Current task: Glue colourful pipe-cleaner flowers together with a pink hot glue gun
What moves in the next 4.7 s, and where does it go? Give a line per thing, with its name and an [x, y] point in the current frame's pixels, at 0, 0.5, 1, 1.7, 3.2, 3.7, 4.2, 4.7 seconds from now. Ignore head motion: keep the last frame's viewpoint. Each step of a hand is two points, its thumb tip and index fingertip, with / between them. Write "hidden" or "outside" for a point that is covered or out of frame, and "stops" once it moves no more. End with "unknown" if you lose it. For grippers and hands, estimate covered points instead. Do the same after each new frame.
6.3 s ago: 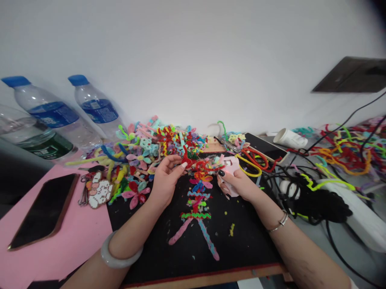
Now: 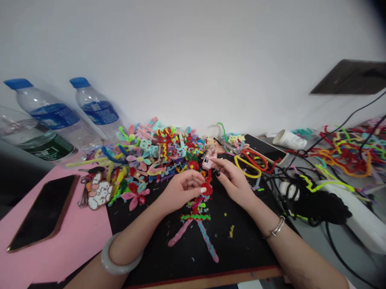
red pipe-cleaner flower: [207, 187] [204, 181] [203, 179] [205, 183] [203, 180] [201, 176] [200, 176] [199, 174]
left hand: [206, 189]/[204, 182] [203, 183]/[201, 177] [200, 181]/[199, 175] [202, 186]/[200, 181] [200, 182]/[206, 180] [198, 178]/[197, 172] [197, 176]/[194, 168] [195, 173]/[191, 166]
right hand: [217, 173]/[211, 161] [214, 176]/[213, 178] [214, 176]/[218, 183] [213, 177]/[207, 172] [214, 176]/[218, 184] [213, 177]/[216, 185] [211, 179]/[213, 187] [209, 182]/[208, 189]

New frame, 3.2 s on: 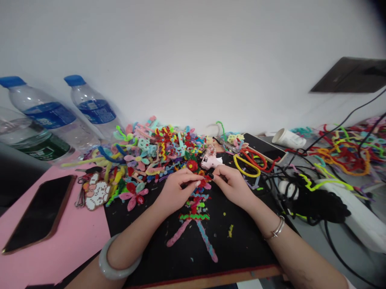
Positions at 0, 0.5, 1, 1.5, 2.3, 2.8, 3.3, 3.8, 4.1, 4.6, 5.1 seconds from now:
red pipe-cleaner flower: [202, 180] [200, 176] [199, 175] [198, 173] [199, 174] [200, 174] [201, 175] [203, 177] stops
left hand: [199, 182]/[205, 179] [197, 178]/[196, 171] [196, 175]/[193, 168] [194, 172]/[190, 166] [196, 174]/[192, 167] [197, 174]/[192, 167] [197, 175]/[192, 168] [199, 176]/[194, 168] stops
right hand: [213, 175]/[217, 183] [212, 177]/[215, 184] [210, 179]/[212, 187] [208, 181]/[207, 188] [205, 184]/[204, 192] [205, 184]/[204, 193] [204, 184]/[204, 193] [203, 185]/[206, 190] [204, 184]/[206, 178] [206, 184]/[200, 172] [206, 184]/[201, 174]

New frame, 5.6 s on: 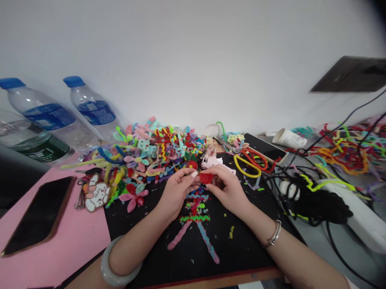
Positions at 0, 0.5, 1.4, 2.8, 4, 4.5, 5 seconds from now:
pink hot glue gun: [213, 161] [213, 161] [213, 161] [212, 161] [229, 164] stops
red pipe-cleaner flower: [206, 178] [207, 177] [202, 178] [195, 171] [191, 167] stops
left hand: [196, 173]/[196, 172] [186, 168]/[185, 180] [199, 177]/[196, 166] [194, 173]/[188, 168] [189, 170]/[186, 164] stops
right hand: [208, 184]/[203, 175] [209, 183]/[204, 173] [209, 183]/[203, 170] [222, 168]/[222, 155] [222, 169]/[222, 178] [221, 169]/[226, 181] [220, 169]/[226, 181]

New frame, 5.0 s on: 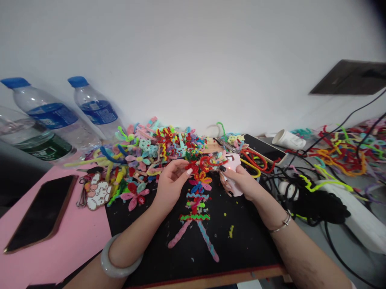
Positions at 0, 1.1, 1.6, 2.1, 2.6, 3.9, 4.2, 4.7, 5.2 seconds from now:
pink hot glue gun: [229, 164] [231, 163] [220, 157] [214, 157] stops
red pipe-cleaner flower: [192, 168] [189, 166] [193, 168] [200, 175] stops
left hand: [191, 170]/[189, 164] [188, 168]/[185, 162] [191, 170]/[189, 164] [198, 176]/[197, 170] stops
right hand: [221, 169]/[226, 181] [221, 168]/[226, 177] [222, 167]/[221, 154] [212, 182]/[207, 165] [210, 180]/[206, 172] stops

